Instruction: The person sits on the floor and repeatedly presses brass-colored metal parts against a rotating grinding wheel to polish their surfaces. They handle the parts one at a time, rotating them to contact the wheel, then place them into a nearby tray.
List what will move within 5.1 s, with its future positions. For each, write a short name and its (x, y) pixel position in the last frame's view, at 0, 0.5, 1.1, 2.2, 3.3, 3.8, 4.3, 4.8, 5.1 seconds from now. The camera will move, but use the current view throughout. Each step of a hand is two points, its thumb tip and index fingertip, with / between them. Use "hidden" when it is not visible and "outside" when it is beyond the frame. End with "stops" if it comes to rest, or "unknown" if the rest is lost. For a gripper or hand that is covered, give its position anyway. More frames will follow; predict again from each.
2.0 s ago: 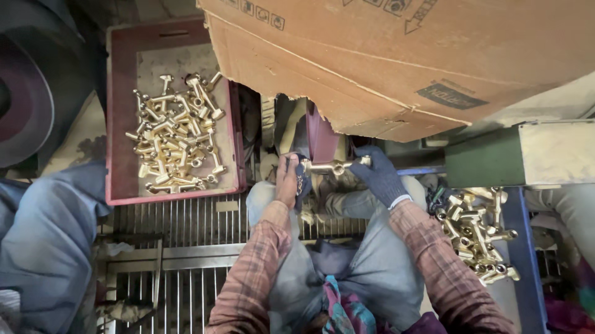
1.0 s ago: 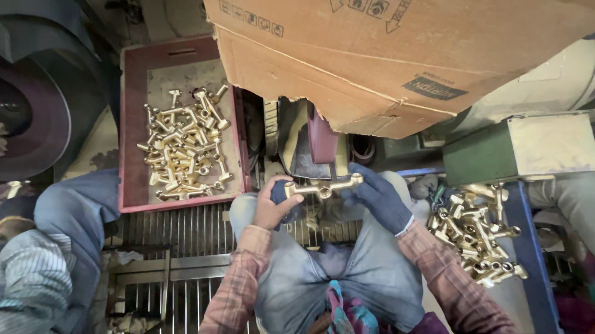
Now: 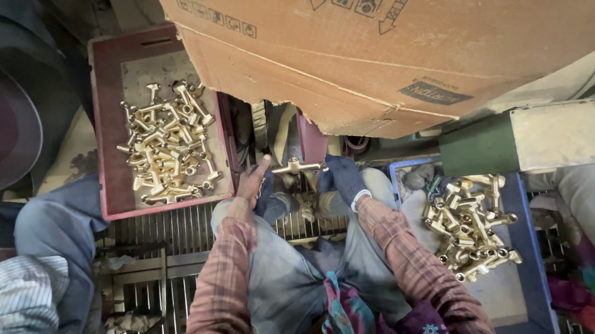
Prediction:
brass T-shaped faucet fitting: (297, 167) (299, 176) (299, 167) (328, 166) (339, 173) (326, 164) (328, 170) (302, 173) (297, 169)
left hand: (266, 159)/(269, 166) (274, 182)/(268, 171) (271, 168)/(273, 167) (292, 159)/(297, 163) (291, 168)/(294, 167) (292, 157)/(300, 163) (296, 168)/(301, 172) (276, 179)/(268, 169) (271, 166)/(270, 166)
right hand: (329, 161)/(325, 165) (336, 175)/(328, 165) (325, 170)/(325, 164) (350, 162)/(350, 156) (358, 176)/(363, 160) (347, 159)/(348, 161) (350, 161)/(351, 173) (336, 171)/(329, 159) (328, 163)/(323, 162)

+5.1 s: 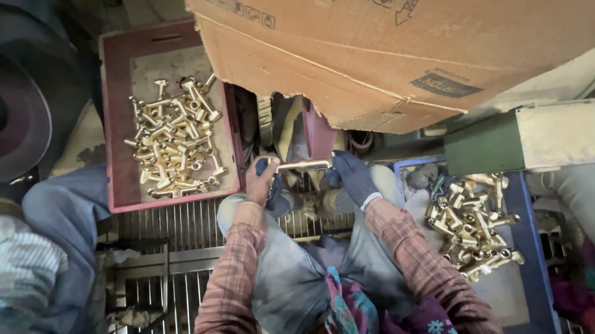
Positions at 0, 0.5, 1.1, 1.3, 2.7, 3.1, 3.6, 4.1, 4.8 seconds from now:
brass T-shaped faucet fitting: hidden hidden hidden hidden (472, 265) (443, 273) (499, 271) (385, 185) (345, 167)
left hand: (276, 161)/(275, 161) (271, 156)/(275, 164) (272, 169)/(273, 161) (272, 167)/(273, 166) (281, 209)/(264, 211) (291, 211)/(277, 206) (290, 196)/(282, 189) (316, 173)/(316, 170) (304, 161)/(307, 163)
right hand: (335, 160)/(330, 159) (339, 160)/(332, 168) (339, 163)/(332, 158) (336, 161)/(333, 170) (461, 265)/(470, 272) (441, 292)/(444, 299) (495, 279)/(507, 267) (413, 194)/(414, 183) (367, 165)/(369, 152)

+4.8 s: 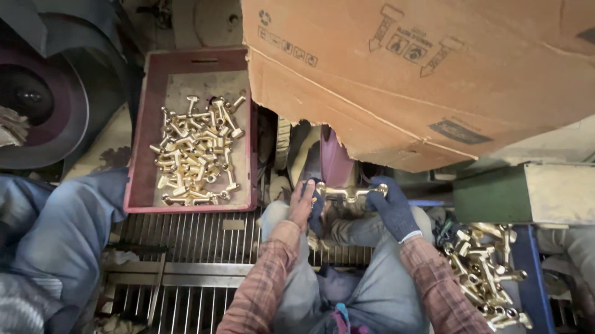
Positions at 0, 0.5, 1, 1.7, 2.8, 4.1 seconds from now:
brass T-shaped faucet fitting: (351, 193) (353, 193) (352, 191) (353, 192) (351, 189) (318, 196)
left hand: (312, 182)/(315, 185) (316, 182)/(320, 185) (321, 184)/(323, 188) (322, 188)/(330, 194) (318, 181)/(322, 186) (288, 191)/(286, 185)
right hand: (372, 193)/(374, 181) (373, 189)/(374, 185) (374, 185)/(373, 195) (372, 185)/(371, 194) (372, 187)/(371, 190) (349, 200)/(350, 183)

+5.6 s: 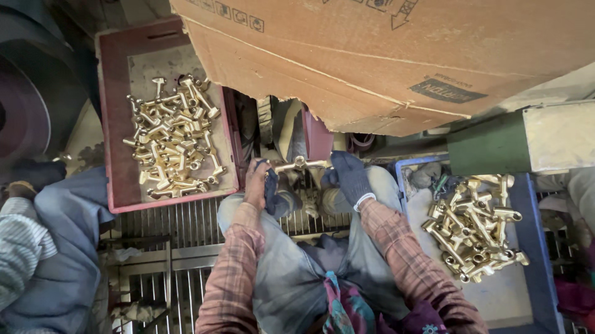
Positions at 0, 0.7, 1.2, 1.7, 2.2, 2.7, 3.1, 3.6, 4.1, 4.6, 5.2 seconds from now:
brass T-shaped faucet fitting: (300, 164) (301, 168) (301, 168) (301, 163) (317, 193) (336, 178) (334, 163) (332, 163) (329, 162) (332, 160) (340, 172)
left hand: (268, 165)/(268, 164) (266, 167)/(267, 167) (269, 166)/(267, 159) (269, 155)/(274, 162) (279, 184)/(287, 193) (292, 165)/(296, 166) (293, 154)/(299, 156) (293, 153)/(300, 154) (296, 154)/(300, 157) (300, 157)/(306, 161) (293, 167)/(297, 168)
right hand: (335, 158)/(328, 158) (339, 165)/(332, 164) (338, 166)/(332, 153) (333, 153)/(328, 164) (339, 199)/(343, 184) (358, 177)/(358, 166) (354, 161)/(356, 150) (353, 155)/(352, 152) (350, 151)/(353, 162) (351, 147)/(355, 160) (364, 175)/(366, 159)

